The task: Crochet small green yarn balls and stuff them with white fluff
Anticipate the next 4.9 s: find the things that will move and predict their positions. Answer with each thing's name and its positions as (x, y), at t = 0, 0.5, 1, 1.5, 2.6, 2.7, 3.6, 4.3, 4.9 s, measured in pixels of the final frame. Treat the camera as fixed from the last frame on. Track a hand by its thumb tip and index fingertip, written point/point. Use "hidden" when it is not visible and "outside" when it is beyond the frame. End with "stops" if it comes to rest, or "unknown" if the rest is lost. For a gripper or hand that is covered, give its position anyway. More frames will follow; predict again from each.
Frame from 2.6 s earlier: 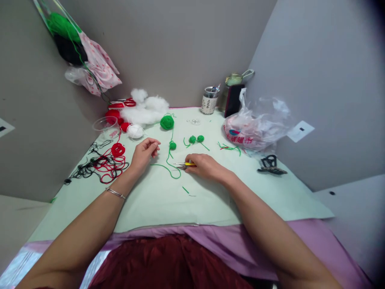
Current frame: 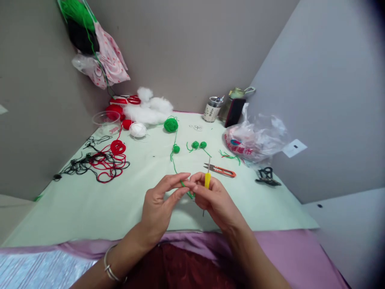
yellow-handled crochet hook: (208, 181) (208, 185) (212, 183) (213, 182) (209, 188) (209, 189) (222, 217) (223, 185) (225, 191)
green yarn strand with crochet stitches: (188, 191) (186, 189) (190, 192) (189, 190) (189, 190) (189, 191) (190, 191) (193, 196) (198, 197)
left hand: (190, 185)/(187, 174) (185, 178)/(186, 171) (192, 187)/(191, 185) (186, 182)/(186, 181) (188, 190)/(190, 190) (188, 189)/(188, 191) (187, 190)/(185, 195) (193, 194)/(189, 199) (188, 193)/(177, 195)
right hand: (190, 185)/(191, 185) (189, 185)/(191, 186) (191, 186)/(195, 185) (198, 182)/(196, 185) (189, 186)/(190, 190) (189, 186)/(190, 190) (200, 200)/(192, 199) (213, 180)/(204, 192) (208, 191)/(203, 192)

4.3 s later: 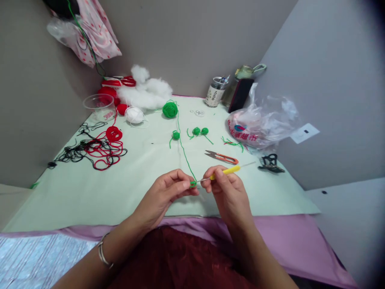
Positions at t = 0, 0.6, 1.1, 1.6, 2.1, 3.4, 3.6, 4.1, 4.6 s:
yellow-handled crochet hook: (226, 172) (229, 178) (229, 185) (236, 183) (236, 183) (213, 166) (214, 166) stops
green yarn strand with crochet stitches: (193, 184) (199, 185) (197, 196) (200, 183) (199, 182) (190, 174) (192, 174) (192, 173) (189, 175)
left hand: (193, 181)/(190, 186) (188, 181)/(176, 183) (163, 134)/(173, 177) (202, 191)/(205, 169) (203, 183)/(202, 164) (194, 171)/(190, 159) (194, 172)/(190, 159) (197, 172)/(192, 159) (194, 175)/(185, 152)
right hand: (215, 167)/(205, 180) (210, 178)/(204, 179) (209, 187)/(203, 189) (214, 178)/(209, 179) (213, 178)/(207, 179) (197, 167)/(189, 169) (197, 166)/(190, 168) (200, 165)/(192, 168) (200, 167)/(194, 167)

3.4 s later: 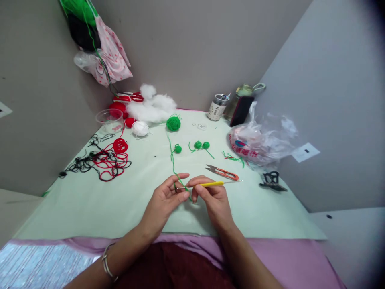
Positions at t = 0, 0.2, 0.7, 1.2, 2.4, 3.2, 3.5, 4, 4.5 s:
yellow-handled crochet hook: (211, 185) (212, 185) (213, 184) (215, 186) (230, 193) (215, 233) (225, 205) (237, 199) (235, 218)
left hand: (192, 189)/(189, 176) (193, 190)/(190, 175) (195, 190)/(192, 176) (193, 193)/(186, 168) (193, 191)/(195, 178) (194, 197)/(195, 181) (197, 198)/(196, 181) (194, 193)/(194, 183) (196, 197)/(195, 182)
right hand: (195, 185)/(188, 186) (196, 185)/(189, 186) (199, 184)/(191, 185) (198, 185)/(192, 185) (213, 189)/(207, 190) (198, 205)/(190, 198) (205, 195)/(197, 195) (216, 194)/(207, 194) (207, 206)/(198, 201)

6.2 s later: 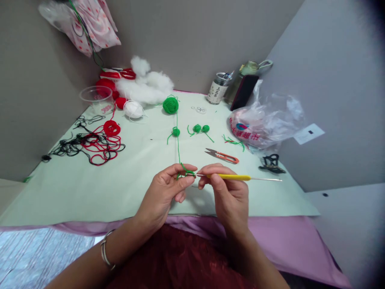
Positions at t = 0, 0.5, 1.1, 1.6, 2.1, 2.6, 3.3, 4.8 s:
yellow-handled crochet hook: (232, 177) (233, 176) (241, 183) (242, 186) (240, 186) (242, 187) (242, 189) (234, 181)
green yarn strand with crochet stitches: (192, 174) (192, 176) (190, 175) (190, 176) (191, 178) (192, 179) (193, 183) (197, 181)
left hand: (199, 176)/(198, 171) (199, 177)/(196, 175) (198, 176)/(190, 175) (196, 173)/(192, 173) (196, 175)/(192, 164) (194, 178)/(188, 156) (197, 187)/(184, 150) (201, 187)/(191, 157)
right hand: (211, 174)/(204, 173) (214, 173)/(206, 172) (218, 176)/(210, 174) (219, 179)/(210, 178) (217, 180)/(208, 179) (217, 180)/(208, 181) (216, 184)/(207, 185) (214, 177)/(205, 177)

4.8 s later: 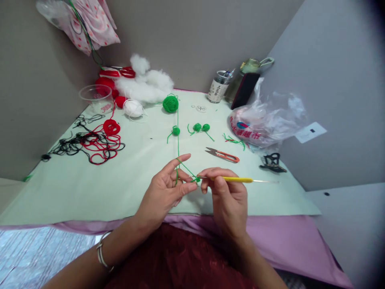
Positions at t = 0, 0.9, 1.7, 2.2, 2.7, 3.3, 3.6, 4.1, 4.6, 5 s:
yellow-handled crochet hook: (235, 180) (241, 196) (212, 213) (239, 178) (230, 202) (220, 208) (233, 182) (221, 217) (233, 185) (245, 185)
left hand: (202, 186)/(191, 156) (197, 179)/(191, 156) (203, 177)/(198, 160) (202, 178)/(202, 166) (199, 177)/(200, 162) (202, 174)/(202, 163) (203, 178)/(201, 161) (199, 176)/(195, 158) (206, 183)/(203, 166) (198, 174)/(199, 168)
right hand: (214, 176)/(205, 176) (212, 187)/(202, 182) (198, 188)/(189, 181) (216, 174)/(206, 174) (205, 184)/(196, 178) (204, 184)/(194, 177) (211, 174)/(204, 173) (199, 191)/(189, 182) (210, 179)/(201, 177) (218, 177)/(210, 172)

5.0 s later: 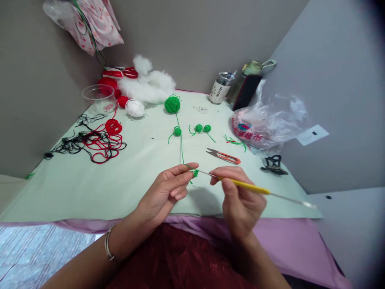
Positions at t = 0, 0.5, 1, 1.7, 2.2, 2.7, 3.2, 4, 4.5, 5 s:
yellow-handled crochet hook: (247, 186) (228, 184) (227, 178) (220, 176) (217, 173) (218, 177) (220, 174) (227, 183) (235, 172) (247, 185)
green yarn strand with crochet stitches: (195, 173) (197, 178) (200, 181) (198, 184) (201, 185) (197, 188) (203, 182) (199, 174) (195, 178) (194, 175)
left hand: (199, 175)/(200, 168) (205, 184)/(203, 167) (202, 180)/(202, 166) (198, 181)/(199, 165) (197, 184)/(202, 169) (198, 186)/(203, 170) (197, 181)/(200, 166) (200, 174)/(198, 161) (197, 173)/(198, 160) (196, 174)/(199, 162)
right hand: (219, 178)/(211, 173) (200, 178)/(199, 179) (200, 176)/(202, 175) (196, 179)/(198, 177) (201, 178)/(202, 176) (195, 182)/(197, 181) (204, 177)/(203, 177) (201, 175)/(201, 171) (221, 170)/(210, 174) (220, 178)/(210, 176)

